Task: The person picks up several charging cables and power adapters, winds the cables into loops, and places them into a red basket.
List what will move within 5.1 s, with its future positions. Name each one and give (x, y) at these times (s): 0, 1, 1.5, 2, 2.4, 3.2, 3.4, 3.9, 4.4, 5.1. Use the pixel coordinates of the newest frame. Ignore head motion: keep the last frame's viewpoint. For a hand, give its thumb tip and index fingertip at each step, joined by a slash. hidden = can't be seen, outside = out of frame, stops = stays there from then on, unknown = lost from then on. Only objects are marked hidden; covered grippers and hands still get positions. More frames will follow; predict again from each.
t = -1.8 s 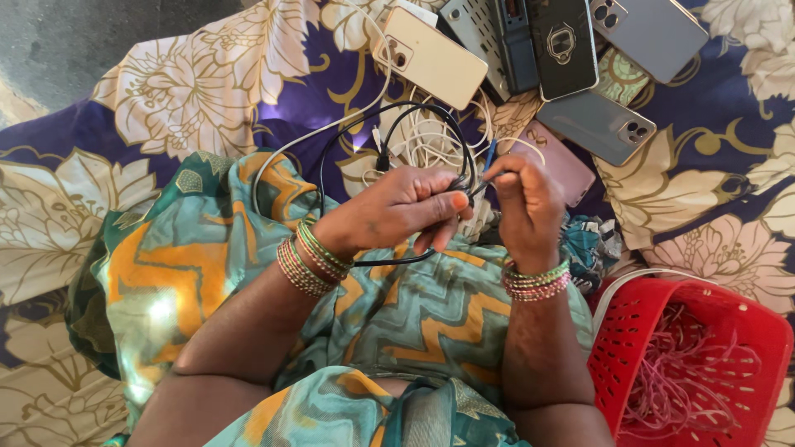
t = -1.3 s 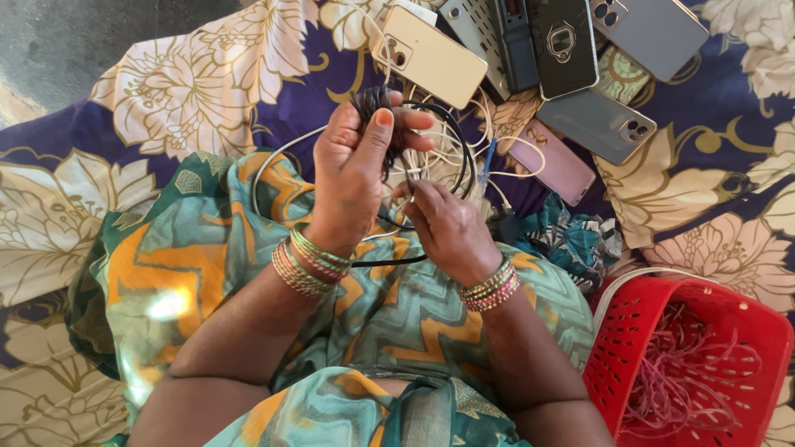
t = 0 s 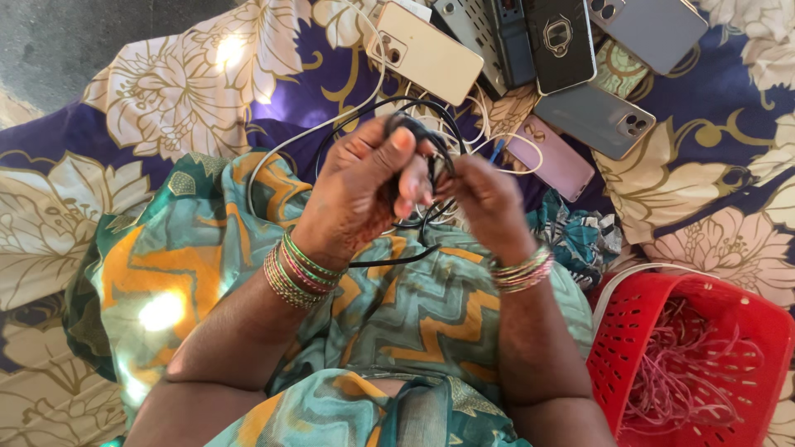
black charger with cable: (420, 149) (441, 194) (435, 185) (436, 186) (484, 178) (481, 173) (492, 190) (540, 260) (607, 309) (778, 431)
left hand: (405, 136)/(427, 152) (459, 211)/(444, 216) (431, 157)/(440, 180) (446, 159)/(444, 166) (455, 167)/(451, 142) (482, 196)/(486, 169) (504, 228)/(491, 168) (551, 300)/(525, 225) (577, 306)/(573, 271) outside/(762, 394)
right hand: (451, 180)/(447, 174) (454, 195)/(465, 181) (484, 209)/(436, 156) (453, 169)/(446, 166) (508, 153)/(489, 159) (512, 153)/(492, 163) (517, 173)/(509, 162) (550, 236)/(563, 227) (595, 309)/(593, 279) (751, 373)/(750, 367)

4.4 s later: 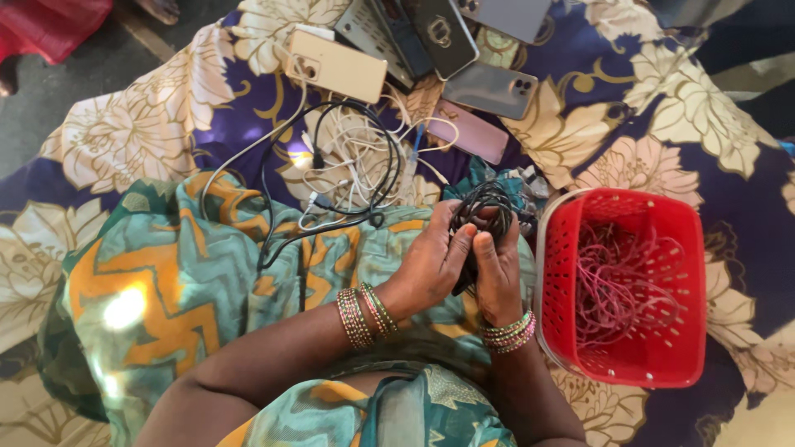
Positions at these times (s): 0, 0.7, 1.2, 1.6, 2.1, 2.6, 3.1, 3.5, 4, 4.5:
black charger with cable: (482, 219) (650, 297) (656, 281) (623, 285) (615, 272) (612, 228) stops
thick black cable: (335, 164) (335, 164) (335, 164) (335, 164) (335, 164) (335, 164) (346, 170) (357, 147) (395, 138) (354, 121)
left hand: (469, 230)/(465, 206) (627, 351)/(631, 271) (618, 341)/(621, 269) (599, 328)/(604, 291) (582, 313)/(582, 286) (467, 219)/(461, 197) (378, 256)/(358, 250) (317, 123)/(324, 147) (330, 131)/(331, 143) (219, 79)/(234, 92)
right hand: (488, 232)/(486, 212) (644, 272)/(643, 269) (659, 292)/(751, 282) (630, 310)/(654, 280) (610, 311)/(621, 269) (631, 271)/(668, 251) (461, 189)/(470, 163) (421, 148)/(404, 156) (478, 119)/(483, 122) (459, 118)/(470, 118)

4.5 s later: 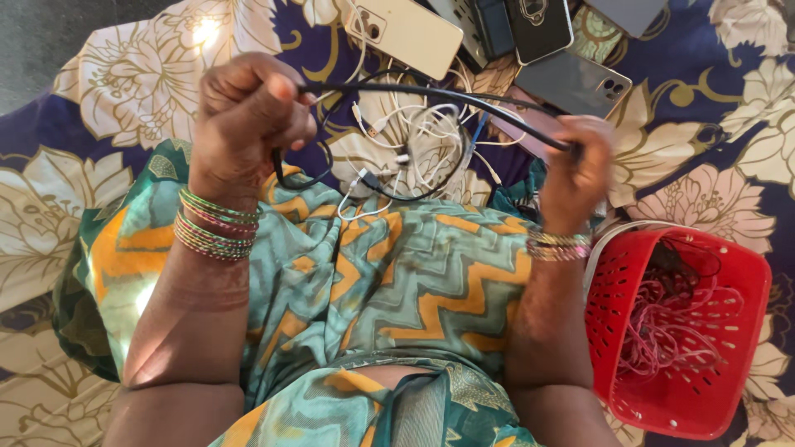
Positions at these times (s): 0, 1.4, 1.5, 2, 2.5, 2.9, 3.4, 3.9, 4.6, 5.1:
thick black cable: (410, 99) (331, 85) (330, 85) (315, 83) (322, 100) stops
white charging cable: hidden (414, 153) (414, 156) (471, 125) (503, 160) (474, 178) (585, 167) (555, 84) (430, 102) (404, 108)
left hand: (270, 77)/(287, 90) (208, 44)/(222, 46) (206, 41)/(220, 42) (301, 70)/(279, 23) (442, 189)/(456, 138) (435, 186)/(427, 185) (405, 157)/(396, 158) (323, 79)/(327, 94) (332, 78)/(344, 86) (355, 97)/(364, 101)
right hand: (552, 139)/(562, 136) (411, 199)/(397, 184) (411, 196)/(405, 185) (516, 137)/(519, 131) (566, 194)/(560, 185) (563, 206)/(550, 195) (785, 220)/(791, 211) (743, 170)/(758, 164) (396, 189)/(383, 155) (418, 167)/(412, 167)

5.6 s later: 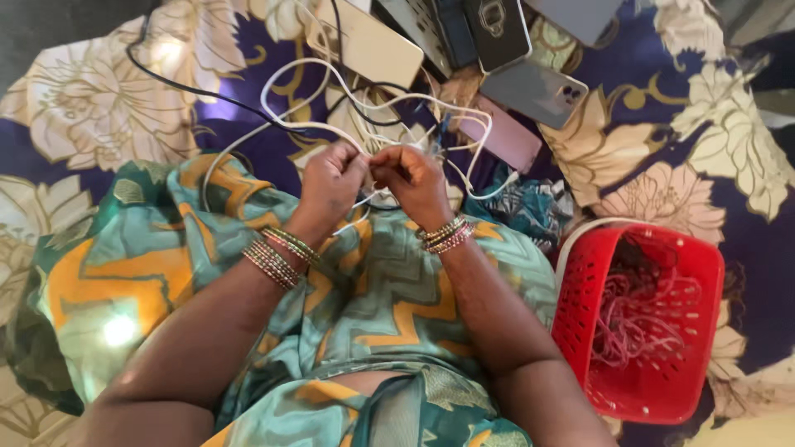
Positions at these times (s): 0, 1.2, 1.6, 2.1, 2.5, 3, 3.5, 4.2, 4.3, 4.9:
white charging cable: (366, 122) (402, 133) (418, 140) (413, 134) (399, 128) (416, 150) (408, 144) (377, 134) (379, 137) (417, 180)
left hand: (371, 159)/(376, 162) (382, 139)/(373, 141) (401, 179)/(393, 183) (373, 129)/(386, 149) (372, 133)/(380, 130) (395, 169)/(388, 189) (377, 137)/(389, 162) (352, 113)/(357, 118) (365, 124)/(360, 136) (409, 179)/(408, 200)
right hand: (387, 175)/(384, 165) (383, 198)/(382, 194) (405, 172)/(409, 173) (402, 167)/(398, 169) (376, 193)/(378, 185) (398, 186)/(403, 179) (399, 171)/(396, 164) (369, 194)/(365, 186) (375, 189)/(377, 185) (410, 164)/(419, 164)

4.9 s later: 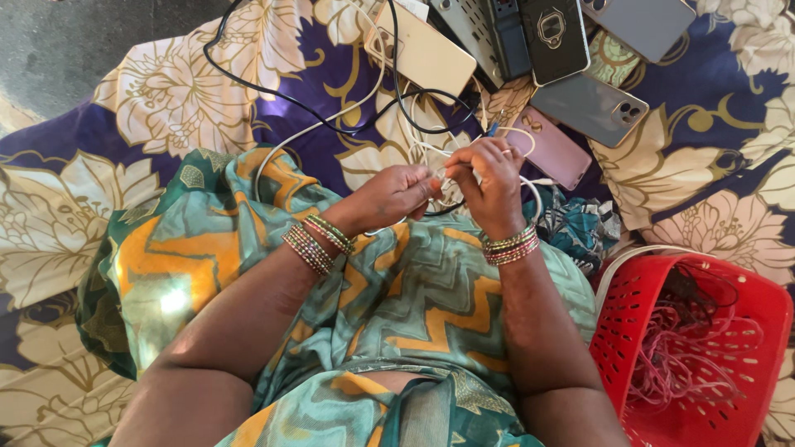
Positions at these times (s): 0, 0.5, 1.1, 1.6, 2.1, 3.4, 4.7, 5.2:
white charging cable: (447, 184) (429, 168) (404, 147) (437, 176) (404, 137) (414, 156) (419, 163) (419, 166)
left hand: (439, 183)/(436, 203) (417, 152)/(432, 170) (415, 157)/(409, 147) (434, 176)/(436, 198) (407, 140)/(411, 139) (418, 152)/(432, 160) (428, 170)/(443, 189) (451, 206)/(447, 187)
right hand: (442, 168)/(451, 168) (434, 164)/(427, 157) (420, 183)/(424, 182) (453, 153)/(457, 157) (409, 188)/(408, 180) (423, 182)/(417, 169) (428, 173)/(427, 144) (424, 184)/(433, 149)

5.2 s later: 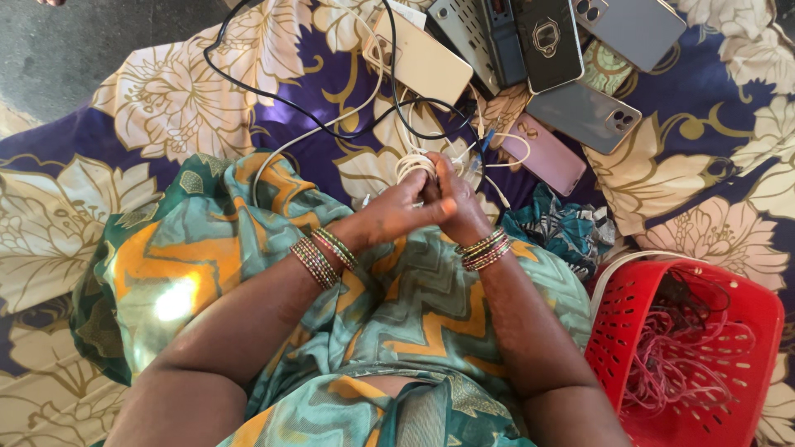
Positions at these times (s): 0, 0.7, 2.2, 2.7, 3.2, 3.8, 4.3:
white charging cable: (415, 169) (414, 171) (462, 173) (644, 254) (793, 350) (769, 356) (751, 331)
left hand: (447, 209)/(443, 190) (453, 232)/(426, 168) (422, 160)/(417, 149) (417, 160)/(414, 158) (417, 170)/(413, 170) (416, 167)/(413, 168) (408, 158)/(405, 160)
right hand: (420, 187)/(428, 153) (432, 175)/(427, 157) (464, 170)/(461, 153) (655, 245)/(664, 239) (768, 354)/(791, 348) (766, 379)/outside (660, 284)/(686, 264)

